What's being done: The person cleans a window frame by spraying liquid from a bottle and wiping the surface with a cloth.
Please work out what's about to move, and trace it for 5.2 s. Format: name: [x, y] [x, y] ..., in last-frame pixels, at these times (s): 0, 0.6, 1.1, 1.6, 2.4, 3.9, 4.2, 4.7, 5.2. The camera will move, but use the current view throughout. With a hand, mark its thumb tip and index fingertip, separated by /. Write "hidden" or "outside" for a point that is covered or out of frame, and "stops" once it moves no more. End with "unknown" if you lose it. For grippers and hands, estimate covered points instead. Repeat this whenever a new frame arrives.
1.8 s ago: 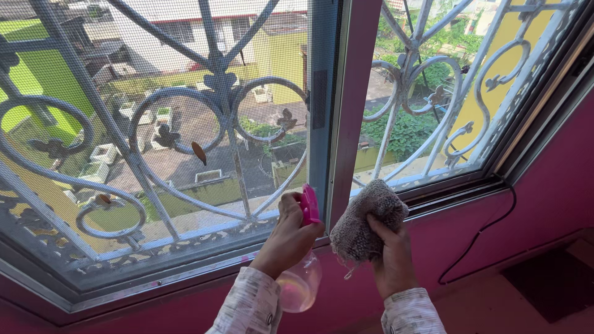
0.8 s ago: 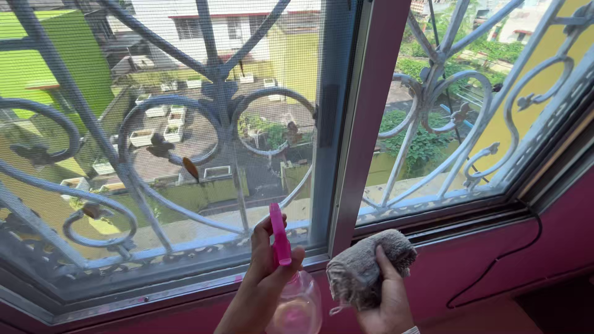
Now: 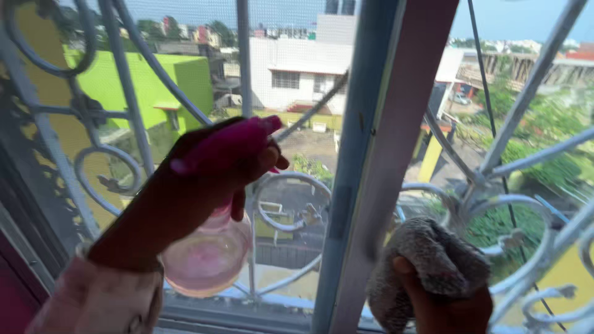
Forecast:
clear spray bottle with pink trigger: [218, 213] [105, 35] outside outside outside outside outside stops
gray fuzzy cloth: [425, 269] [550, 12] outside outside outside outside outside outside outside
left hand: [263, 157]/[275, 128] outside outside outside outside outside outside outside outside
right hand: [405, 267]/[425, 237] [556, 31]/outside [479, 5]/outside [460, 17]/outside outside outside outside outside outside

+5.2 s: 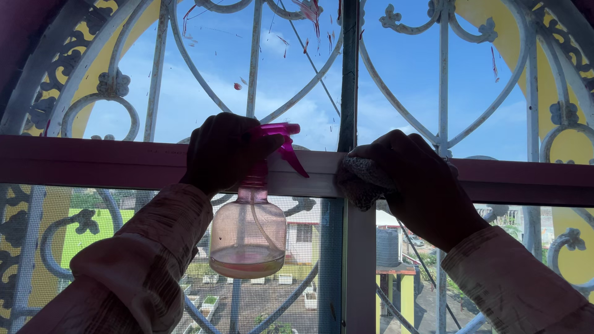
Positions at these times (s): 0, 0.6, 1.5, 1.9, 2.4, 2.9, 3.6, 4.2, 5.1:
clear spray bottle with pink trigger: [251, 205] [255, 199] [259, 200] [261, 202] [260, 200] [264, 199] [263, 199] [265, 201] [270, 196]
gray fuzzy cloth: [366, 180] [365, 194] [366, 182] [368, 193] [365, 195] [364, 204] [364, 203] [365, 202] [367, 208]
left hand: [284, 141]/[256, 145] [287, 137]/[263, 145] [291, 139]/[269, 146] [292, 141]/[268, 147] [290, 139]/[265, 147] [292, 139]/[271, 143] [289, 137]/[272, 148] [293, 138]/[273, 149] [296, 136]/[279, 144]
right hand: [374, 178]/[354, 165] [386, 192]/[379, 152] [376, 182]/[359, 166] [379, 186]/[358, 179] [384, 189]/[367, 175] [364, 198]/[366, 213] [368, 202]/[353, 189] [380, 195]/[357, 182] [381, 201]/[356, 192]

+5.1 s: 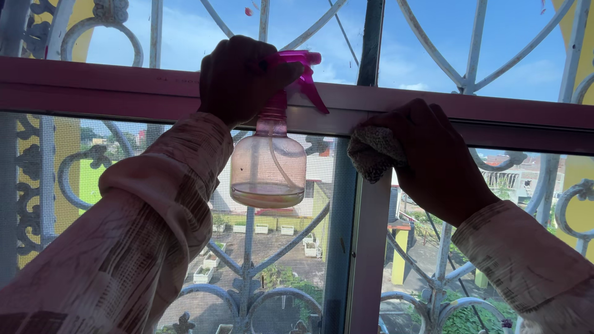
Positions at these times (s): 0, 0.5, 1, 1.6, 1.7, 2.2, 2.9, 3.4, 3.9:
right hand: [390, 146]/[365, 135] [380, 151]/[366, 140] [384, 138]/[368, 138] [388, 142]/[369, 134] [387, 142]/[369, 137] [385, 136]/[372, 128] [390, 171]/[367, 136] [389, 147]/[369, 134] [382, 159]/[366, 138]

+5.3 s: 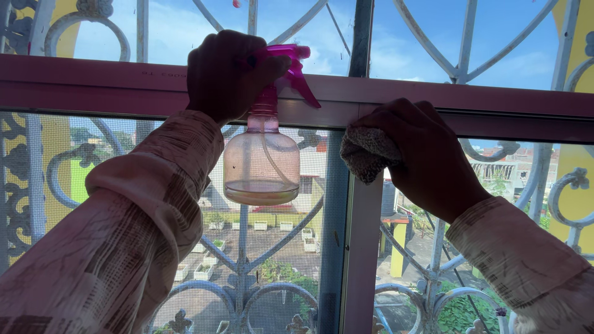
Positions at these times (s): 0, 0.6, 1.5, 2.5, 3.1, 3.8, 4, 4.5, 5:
gray fuzzy cloth: [368, 153] [368, 157] [366, 164] [367, 162] [367, 169] [369, 164] [368, 167] [366, 172] [364, 166]
left hand: [288, 60]/[272, 67] [288, 60]/[269, 70] [286, 59]/[266, 71] [286, 62]/[268, 67] [284, 60]/[268, 71] [286, 60]/[265, 70] [287, 60]/[264, 70] [281, 64]/[269, 68] [282, 63]/[261, 72]
right hand: [380, 149]/[362, 130] [376, 161]/[360, 134] [379, 164]/[359, 140] [378, 164]/[359, 138] [380, 174]/[359, 143] [385, 166]/[361, 139] [381, 170]/[362, 143] [383, 179]/[358, 148] [382, 166]/[360, 142]

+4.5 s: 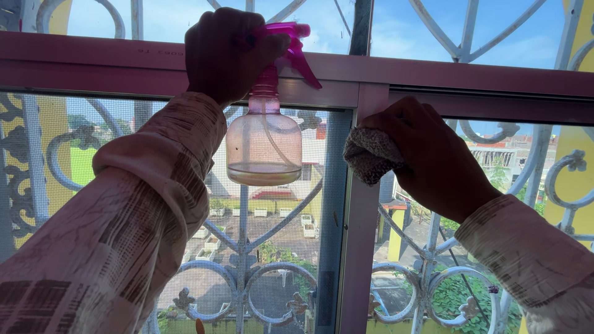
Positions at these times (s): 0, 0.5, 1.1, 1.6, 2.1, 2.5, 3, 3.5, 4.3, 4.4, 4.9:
left hand: [285, 40]/[271, 44] [286, 39]/[263, 50] [282, 40]/[261, 41] [281, 40]/[261, 42] [288, 41]/[265, 47] [289, 41]/[264, 51] [285, 40]/[258, 51] [286, 40]/[263, 46] [285, 38]/[256, 48] [282, 39]/[258, 48] [286, 39]/[263, 47]
right hand: [388, 162]/[365, 128] [388, 148]/[367, 123] [383, 159]/[361, 128] [379, 166]/[361, 136] [383, 154]/[362, 122] [381, 159]/[361, 131] [380, 159]/[359, 131] [386, 154]/[363, 120] [382, 169]/[359, 138] [387, 170]/[361, 137] [389, 155]/[361, 125]

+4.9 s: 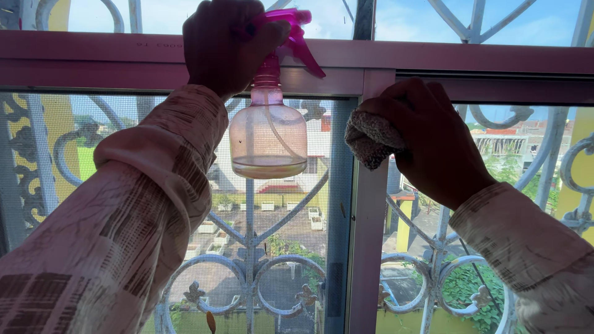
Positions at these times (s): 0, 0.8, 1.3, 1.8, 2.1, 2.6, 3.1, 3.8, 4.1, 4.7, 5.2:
clear spray bottle with pink trigger: [267, 103] [267, 103] [263, 106] [267, 103] [269, 106] [267, 107] [268, 108] [270, 109] [271, 110] [272, 114] [272, 115]
gray fuzzy cloth: [373, 138] [371, 149] [368, 152] [368, 148] [370, 153] [370, 164] [368, 157] [366, 162] [366, 165] [367, 177] [366, 184]
left hand: [286, 27]/[263, 38] [279, 29]/[262, 29] [276, 34]/[258, 34] [279, 30]/[266, 28] [281, 32]/[259, 33] [279, 34]/[258, 32] [279, 35]/[256, 32] [276, 34]/[265, 35] [277, 37]/[260, 39] [277, 42]/[250, 48] [277, 43]/[249, 52]
right hand: [394, 143]/[365, 113] [392, 154]/[362, 121] [393, 159]/[362, 126] [389, 156]/[362, 124] [384, 163]/[363, 130] [390, 172]/[361, 133] [397, 162]/[362, 127] [385, 166]/[360, 131] [382, 168]/[361, 137] [381, 184]/[363, 149] [382, 190]/[362, 157]

